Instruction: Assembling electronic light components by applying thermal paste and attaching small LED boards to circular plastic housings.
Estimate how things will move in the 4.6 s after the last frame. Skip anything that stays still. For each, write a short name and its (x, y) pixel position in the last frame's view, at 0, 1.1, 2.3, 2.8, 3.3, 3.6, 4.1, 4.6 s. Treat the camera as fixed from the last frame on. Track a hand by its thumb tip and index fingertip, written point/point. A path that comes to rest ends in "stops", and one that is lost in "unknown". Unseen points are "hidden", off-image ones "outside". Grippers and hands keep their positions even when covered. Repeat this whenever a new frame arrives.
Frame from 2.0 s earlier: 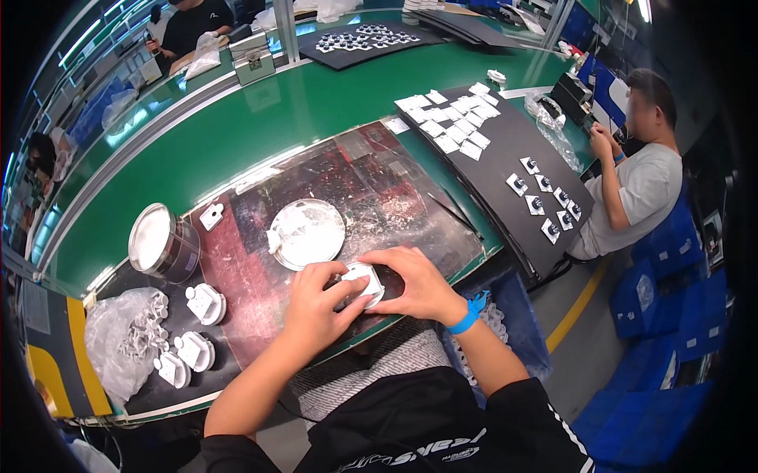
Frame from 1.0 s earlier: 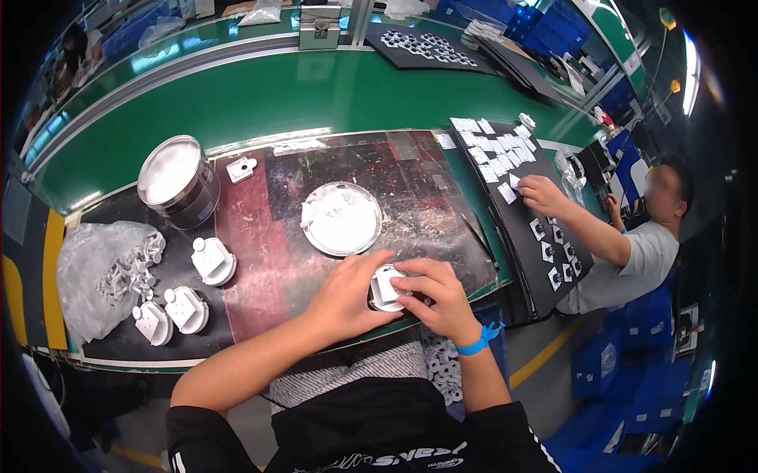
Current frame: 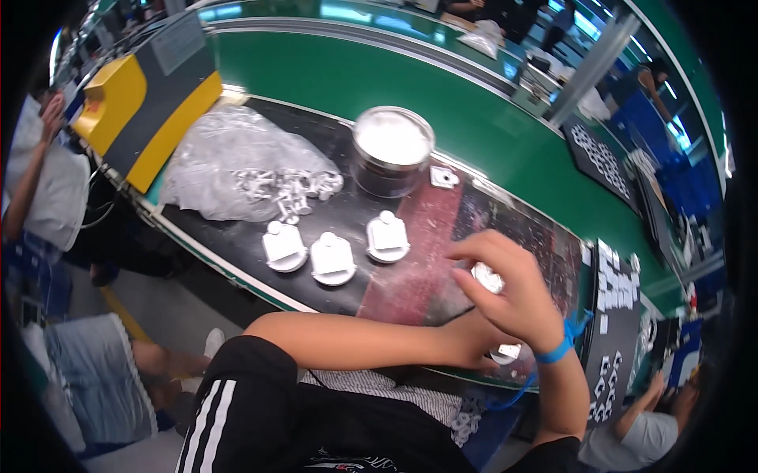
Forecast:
small white plastic peg: hidden hidden (517, 271) (517, 273) (518, 274) (528, 269) (544, 317) (534, 322)
left hand: (491, 367)/(526, 339) (491, 364)/(515, 344) (486, 369)/(513, 349) (486, 370)/(515, 349) (486, 369)/(515, 349) (486, 369)/(515, 349) (496, 373)/(520, 338) (500, 376)/(514, 342)
right hand: (459, 278)/(456, 259) (480, 267)/(482, 260) (533, 273)/(531, 267) (532, 273)/(528, 269) (534, 274)/(528, 272) (537, 276)/(534, 268) (544, 323)/(544, 308) (534, 326)/(536, 318)

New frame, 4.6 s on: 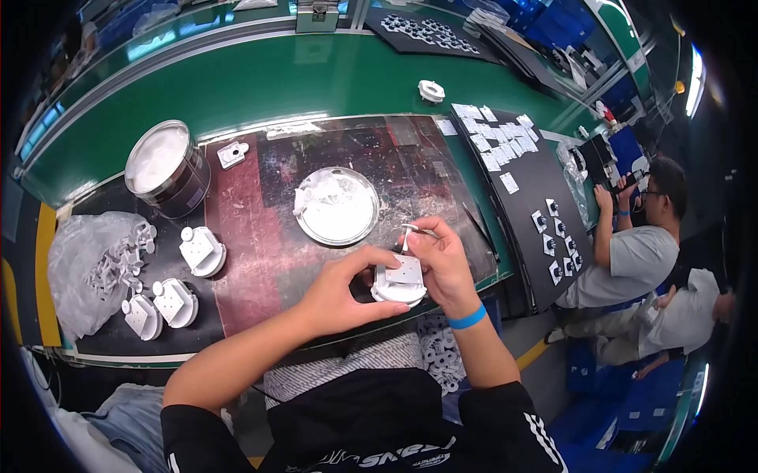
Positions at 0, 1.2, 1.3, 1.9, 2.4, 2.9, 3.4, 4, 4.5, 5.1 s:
round white plastic housing: (398, 285) (400, 288) (403, 290) (296, 191) (240, 199) stops
square white LED board: (403, 273) (406, 277) (409, 280) (295, 184) (235, 194) hidden hidden (235, 197) stops
small white plastic peg: (409, 232) (406, 257) (410, 258) (279, 166) hidden hidden hidden (223, 186) stops
round white plastic housing: (431, 91) (431, 91) (431, 91) (431, 91) (431, 91) (364, 83) (389, 84) (448, 274) (429, 273) (400, 269)
left hand: (401, 311)/(393, 267) (401, 317)/(397, 273) (401, 318)/(399, 274) (315, 222)/(285, 192) (251, 219)/(217, 166) (327, 115)/(347, 71) (358, 120)/(360, 75) (416, 299)/(405, 249) (408, 296)/(407, 239) (408, 288)/(414, 241)
right hand: (410, 236)/(411, 225) (420, 263)/(410, 253) (420, 264)/(410, 254) (424, 252)/(419, 236) (411, 257)/(406, 245) (405, 257)/(399, 246) (403, 255)/(397, 239) (441, 267)/(437, 246) (552, 251)/(560, 243) (542, 247)/(538, 226)

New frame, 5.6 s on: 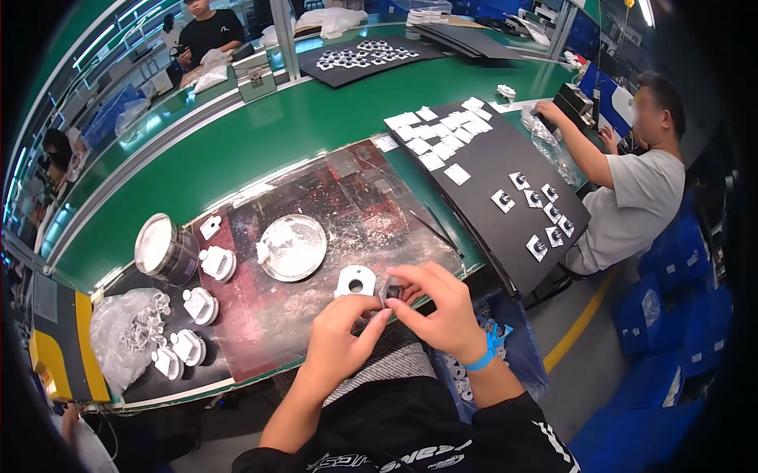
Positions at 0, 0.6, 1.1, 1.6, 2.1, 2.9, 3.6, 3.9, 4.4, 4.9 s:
round white plastic housing: (355, 284) (355, 284) (355, 284) (355, 284) (359, 287) (351, 295) (354, 294) (354, 297) (356, 298) (352, 307)
square white LED board: (391, 292) (380, 309) (381, 307) (395, 307) (407, 285) (357, 289) (360, 288) (361, 289) (365, 294) (357, 301)
left hand: (388, 317)/(379, 307) (361, 311)/(363, 314) (369, 320)/(378, 321) (383, 325)/(393, 327) (375, 309)/(347, 261) (374, 309)/(346, 268) (374, 308)/(343, 267) (377, 309)/(344, 268) (383, 317)/(367, 294) (366, 329)/(352, 308)
right hand: (393, 302)/(390, 270) (409, 303)/(403, 276) (387, 340)/(392, 300) (390, 331)/(418, 286) (417, 293)/(408, 266) (362, 308)/(358, 291) (365, 306)/(364, 290) (373, 304)/(365, 288) (386, 289)/(378, 251) (367, 302)/(364, 262)

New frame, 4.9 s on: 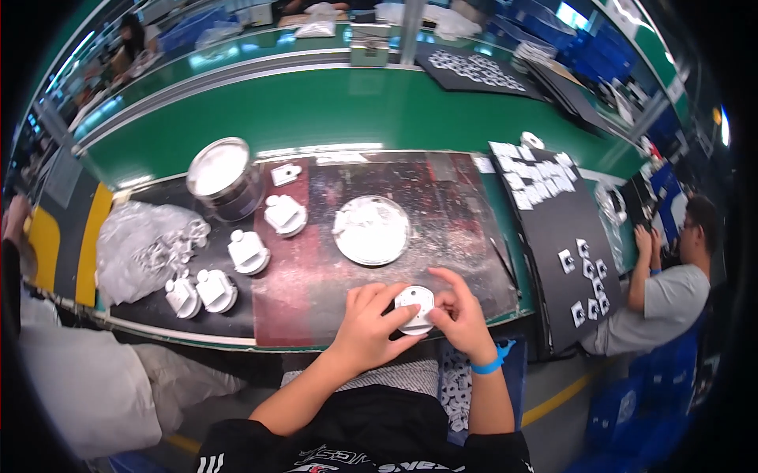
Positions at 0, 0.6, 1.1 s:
round white plastic housing: (415, 311) (366, 310) (373, 312)
square white LED board: (415, 305) (369, 299) hidden
left hand: (414, 336)/(413, 311) (378, 326)/(368, 299) (387, 322)/(378, 285)
right hand: (426, 311)/(434, 271) (339, 324)/(332, 307) (200, 244)/(199, 243)

